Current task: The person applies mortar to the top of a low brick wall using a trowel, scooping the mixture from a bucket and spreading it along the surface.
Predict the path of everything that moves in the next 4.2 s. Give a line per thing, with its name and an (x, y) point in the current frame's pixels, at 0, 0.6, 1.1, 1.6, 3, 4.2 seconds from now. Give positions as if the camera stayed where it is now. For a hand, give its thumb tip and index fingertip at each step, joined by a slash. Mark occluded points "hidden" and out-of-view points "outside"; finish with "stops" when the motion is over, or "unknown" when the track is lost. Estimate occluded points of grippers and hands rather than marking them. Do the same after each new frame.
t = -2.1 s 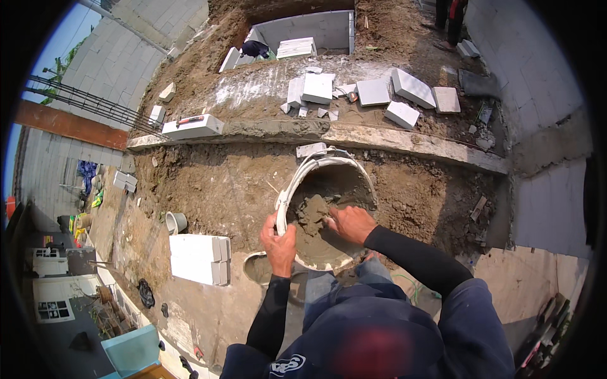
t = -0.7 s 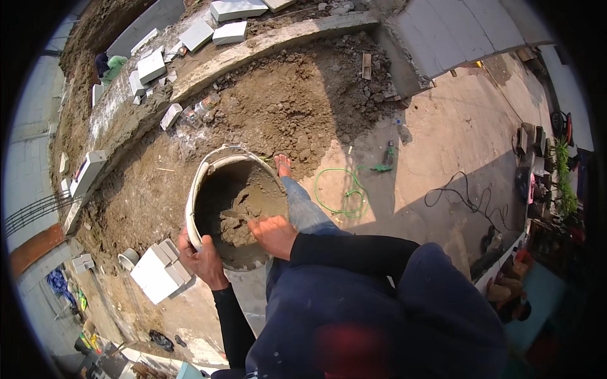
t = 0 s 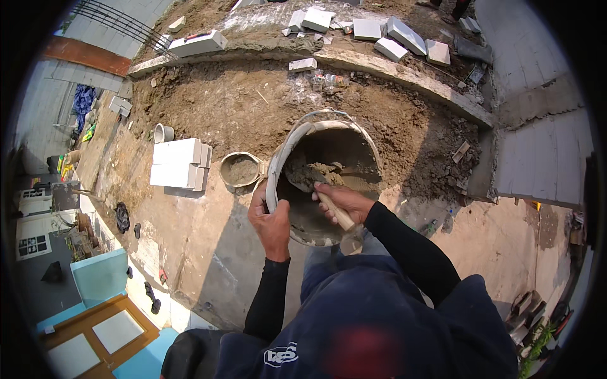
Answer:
large white mortar bucket: (324, 182) (342, 190) (362, 195) (355, 195) (365, 180) (320, 147)
wooden-handled trowel: (316, 187) (344, 209) (367, 165) (366, 168) (374, 207) (328, 182)
left hand: (283, 200)/(279, 194) (306, 199)/(300, 186) (341, 196)/(333, 174) (341, 190)/(329, 173) (358, 179)/(350, 160) (286, 159)/(277, 157)
right hand: (316, 188)/(317, 207) (361, 220)/(367, 210) (377, 182)/(379, 180) (381, 181)/(384, 179) (379, 205)/(384, 206) (341, 181)/(348, 192)

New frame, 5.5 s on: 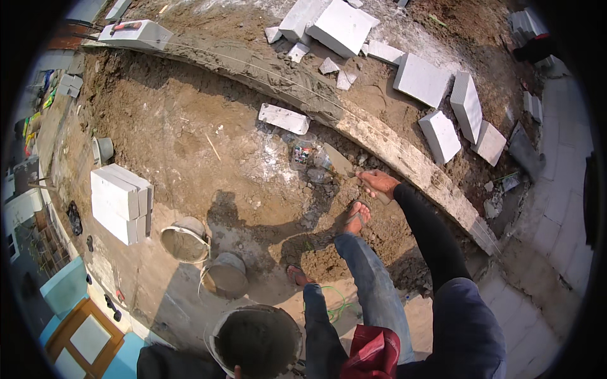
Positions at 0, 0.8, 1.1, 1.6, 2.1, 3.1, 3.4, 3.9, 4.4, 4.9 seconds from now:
large white mortar bucket: (256, 341) (280, 317) (269, 325) outside outside outside outside outside outside outside
wooden-handled trowel: (352, 171) (363, 143) (360, 208) (222, 352) outside outside outside outside (253, 376) outside
left hand: (240, 369)/(237, 365) (259, 349)/(258, 349) (245, 351)/(240, 348) outside outside outside outside outside outside outside
right hand: (357, 176)/(360, 187) (362, 152)/(369, 151) (374, 231)/(376, 222) (244, 362)/(235, 352) outside/(237, 378) outside outside outside outside/(287, 376) outside

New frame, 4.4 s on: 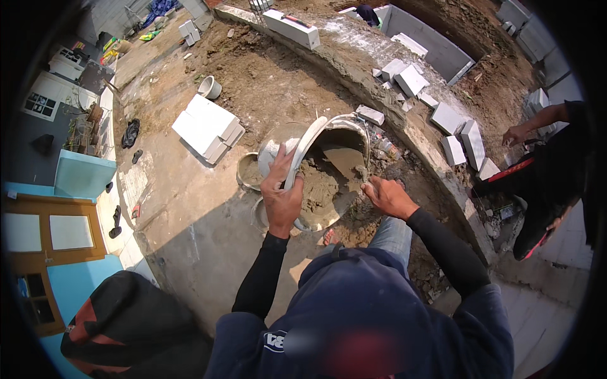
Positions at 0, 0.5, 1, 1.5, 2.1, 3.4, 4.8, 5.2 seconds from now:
large white mortar bucket: (317, 172) (345, 174) (344, 183) (331, 201) (339, 192) (321, 156) (277, 185) (273, 183)
wooden-handled trowel: (358, 171) (343, 217) (400, 181) (428, 133) (422, 137) (333, 172) (275, 215) (318, 168)
left hand: (297, 177)/(295, 151) (319, 174)/(316, 150) (321, 191)/(307, 173) (314, 217)/(316, 217) (323, 203)/(323, 209) (315, 176)/(313, 157) (243, 207)/(216, 173) (256, 199)/(244, 175)
right hand: (364, 187)/(375, 189) (347, 215)/(348, 230) (408, 190)/(405, 201) (429, 138)/(434, 138) (424, 145)/(426, 140) (346, 188)/(341, 175) (281, 223)/(285, 232) (328, 185)/(335, 174)

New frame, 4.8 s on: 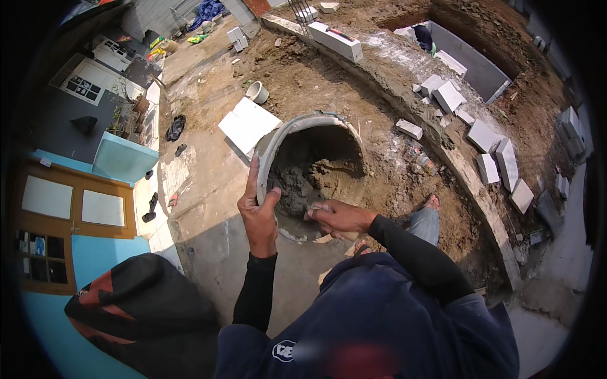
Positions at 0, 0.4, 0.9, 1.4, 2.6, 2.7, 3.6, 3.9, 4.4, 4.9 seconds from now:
large white mortar bucket: (311, 175) (307, 173) (370, 177) (377, 174) (364, 203) (364, 202) (374, 191) (376, 178) (354, 161) (333, 151)
wooden-handled trowel: (306, 206) (350, 166) (365, 215) (390, 205) (459, 156) (462, 153) (465, 178) (431, 184) (366, 198) (355, 168)
left hand: (278, 191)/(256, 158) (290, 187)/(282, 163) (344, 178)/(347, 154) (346, 177)/(339, 162) (347, 203)/(342, 201) (347, 203)/(341, 201) (358, 194)/(349, 189) (353, 186)/(346, 177) (326, 172)/(319, 150) (331, 177)/(335, 156)
right hand: (311, 213)/(314, 224) (359, 182)/(366, 174) (371, 219)/(372, 229) (399, 206)/(392, 218) (458, 164)/(462, 165) (459, 163)/(463, 165) (469, 181)/(462, 186) (435, 199)/(433, 207) (384, 211)/(390, 208) (363, 183)/(358, 169)

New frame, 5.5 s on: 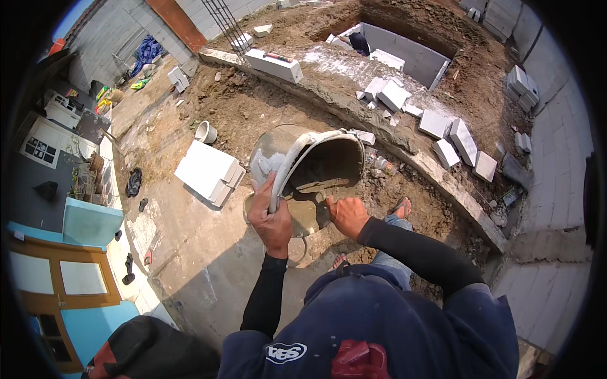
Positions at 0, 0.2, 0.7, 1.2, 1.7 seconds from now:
large white mortar bucket: (309, 180) (310, 176) (305, 182) (279, 184) (273, 232)
wooden-handled trowel: (320, 193) (328, 167) (315, 191) (273, 208) (304, 218)
left hand: (276, 200)/(273, 179) (274, 197)/(270, 176) (279, 198)/(277, 174) (240, 211)/(227, 190) (253, 260)/(245, 253)
right hand: (333, 203)/(331, 192) (335, 188)/(339, 183) (320, 198)/(330, 202) (282, 211)/(279, 223) (316, 217)/(316, 229)

